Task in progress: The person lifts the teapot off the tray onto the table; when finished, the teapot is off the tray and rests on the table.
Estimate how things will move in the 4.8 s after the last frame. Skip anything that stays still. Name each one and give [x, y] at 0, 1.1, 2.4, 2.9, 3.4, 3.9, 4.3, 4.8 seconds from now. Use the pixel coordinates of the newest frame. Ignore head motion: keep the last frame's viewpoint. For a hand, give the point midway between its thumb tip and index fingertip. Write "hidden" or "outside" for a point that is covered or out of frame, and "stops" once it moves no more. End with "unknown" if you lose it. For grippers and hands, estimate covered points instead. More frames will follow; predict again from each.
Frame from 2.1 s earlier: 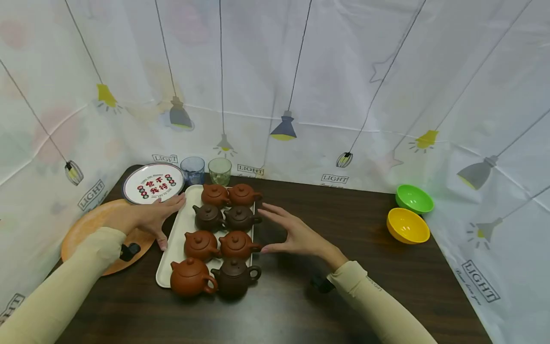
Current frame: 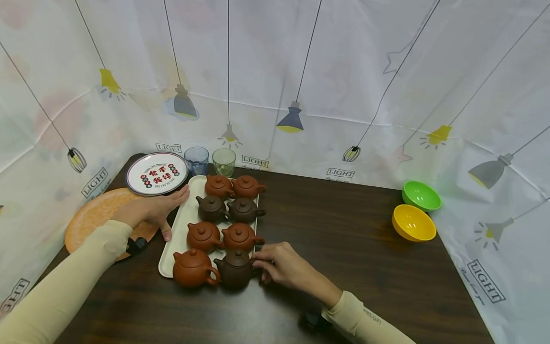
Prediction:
dark brown clay teapot: [235, 269] [286, 186] [280, 177] stops
right hand: [261, 260] [308, 188] [303, 178] [302, 172] [270, 179] [226, 235] [217, 269] [217, 272]

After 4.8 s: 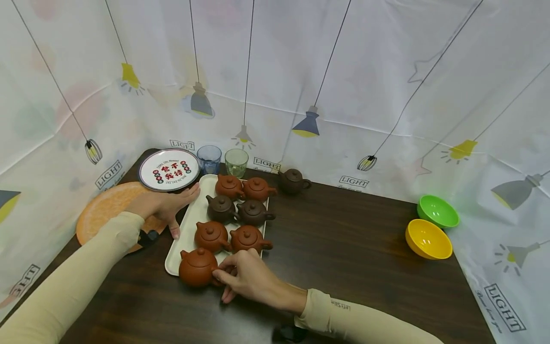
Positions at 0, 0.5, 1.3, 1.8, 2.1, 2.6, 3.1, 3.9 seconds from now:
round red-brown clay teapot: [198, 268] [194, 272] [285, 212] [321, 196] [329, 198] [323, 195] stops
right hand: [224, 275] [228, 275] [313, 216] [345, 201] [354, 199] [347, 195] [351, 192] [348, 173]

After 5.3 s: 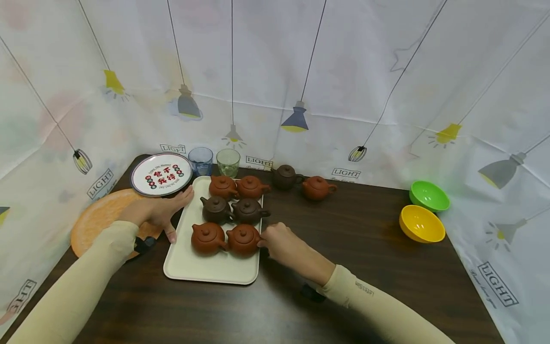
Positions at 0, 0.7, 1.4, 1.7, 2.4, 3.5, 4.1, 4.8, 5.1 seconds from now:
squat red-brown clay teapot: [243, 240] [243, 238] [303, 218] [336, 210] [352, 200] stops
right hand: [271, 243] [270, 233] [330, 210] [361, 205] [374, 200] [376, 190] [329, 176] [231, 247] [230, 247]

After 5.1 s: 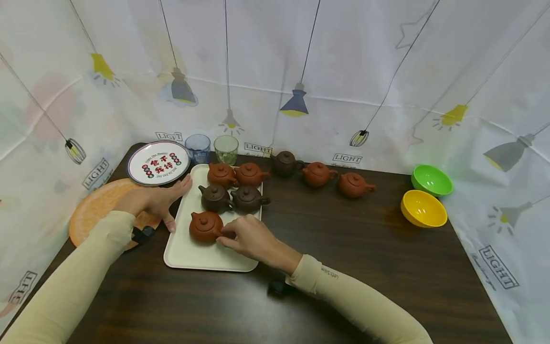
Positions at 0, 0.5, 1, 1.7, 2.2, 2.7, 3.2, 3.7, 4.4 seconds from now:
red-brown clay teapot: [206, 227] [204, 232] [202, 236] [232, 201] [278, 181] [284, 190] stops
right hand: [230, 237] [234, 235] [233, 235] [260, 196] [302, 178] [307, 186] [307, 185] [308, 181] [275, 197]

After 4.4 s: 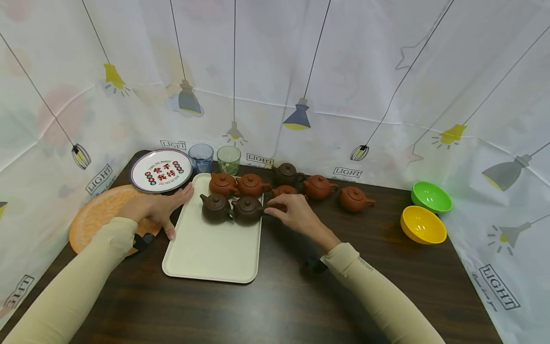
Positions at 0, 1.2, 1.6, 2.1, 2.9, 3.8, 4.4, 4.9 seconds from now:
squat dark brown clay teapot: [247, 210] [269, 206] [303, 205] [321, 215] stops
right hand: [276, 207] [294, 204] [329, 204] [345, 211] [344, 207] [264, 203] [239, 214] [241, 212]

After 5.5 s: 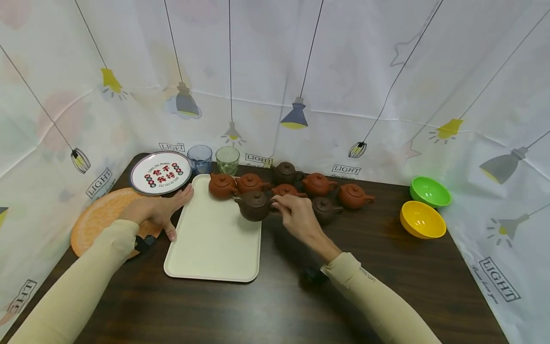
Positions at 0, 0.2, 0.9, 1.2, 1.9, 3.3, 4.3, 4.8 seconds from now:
dark brown clay teapot: [254, 204] [278, 201] [355, 217] [360, 221] stops
right hand: [282, 200] [304, 196] [380, 212] [386, 217] [381, 217] [286, 185] [275, 184] [280, 179]

